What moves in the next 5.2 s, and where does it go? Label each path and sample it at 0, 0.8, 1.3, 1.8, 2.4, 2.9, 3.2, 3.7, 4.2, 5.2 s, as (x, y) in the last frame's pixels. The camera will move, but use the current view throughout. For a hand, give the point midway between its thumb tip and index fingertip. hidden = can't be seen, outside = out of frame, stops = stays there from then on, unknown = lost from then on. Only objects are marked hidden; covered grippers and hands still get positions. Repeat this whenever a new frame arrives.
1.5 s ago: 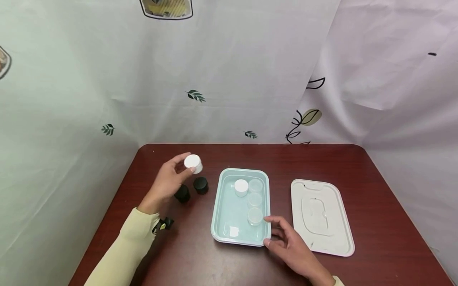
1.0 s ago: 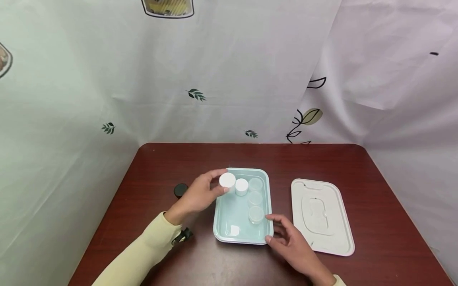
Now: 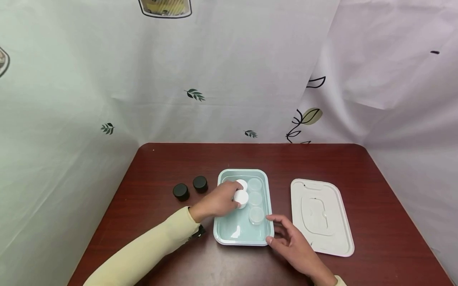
small black jar: (181, 192) (181, 192) (181, 192) (181, 192) (181, 192) (179, 193) (180, 193) (180, 192) (184, 186) (234, 208)
left hand: (238, 200) (233, 202) (232, 200) (206, 183) (172, 187) (175, 192) (174, 193) (174, 193) (178, 185) (231, 209)

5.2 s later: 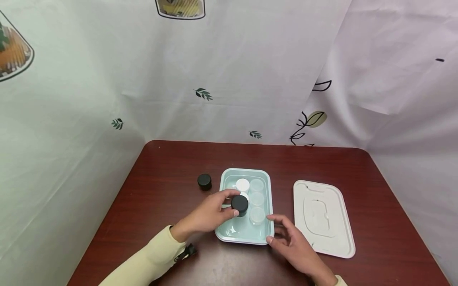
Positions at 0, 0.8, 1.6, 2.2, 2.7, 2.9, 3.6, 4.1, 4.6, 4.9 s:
small black jar: (240, 205) (244, 214) (245, 215) (242, 214) stops
small black jar: (205, 182) (205, 182) (205, 182) (205, 182) (205, 182) (204, 182) (206, 181) (206, 182) (206, 177) (218, 184)
left hand: (236, 206) (239, 218) (235, 218) (227, 187) (201, 175) (200, 176) (203, 181) (202, 182) (203, 177) (215, 185)

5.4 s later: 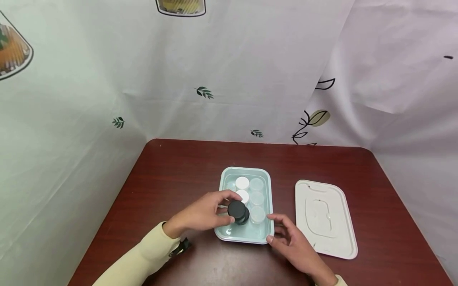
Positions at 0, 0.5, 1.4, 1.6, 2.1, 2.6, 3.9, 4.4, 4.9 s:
small black jar: (237, 211) (241, 226) (241, 230) stops
left hand: (235, 214) (238, 230) (237, 234) (236, 234) (233, 236) (234, 233) (307, 237) (300, 234) (301, 233)

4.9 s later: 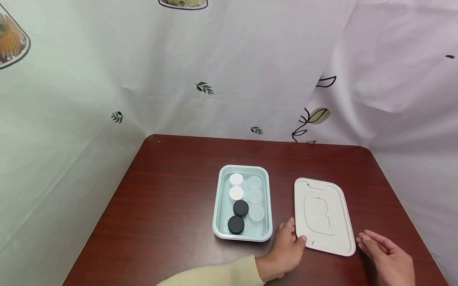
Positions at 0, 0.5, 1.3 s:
white rectangular plastic lid: (323, 215) (325, 217) (331, 209)

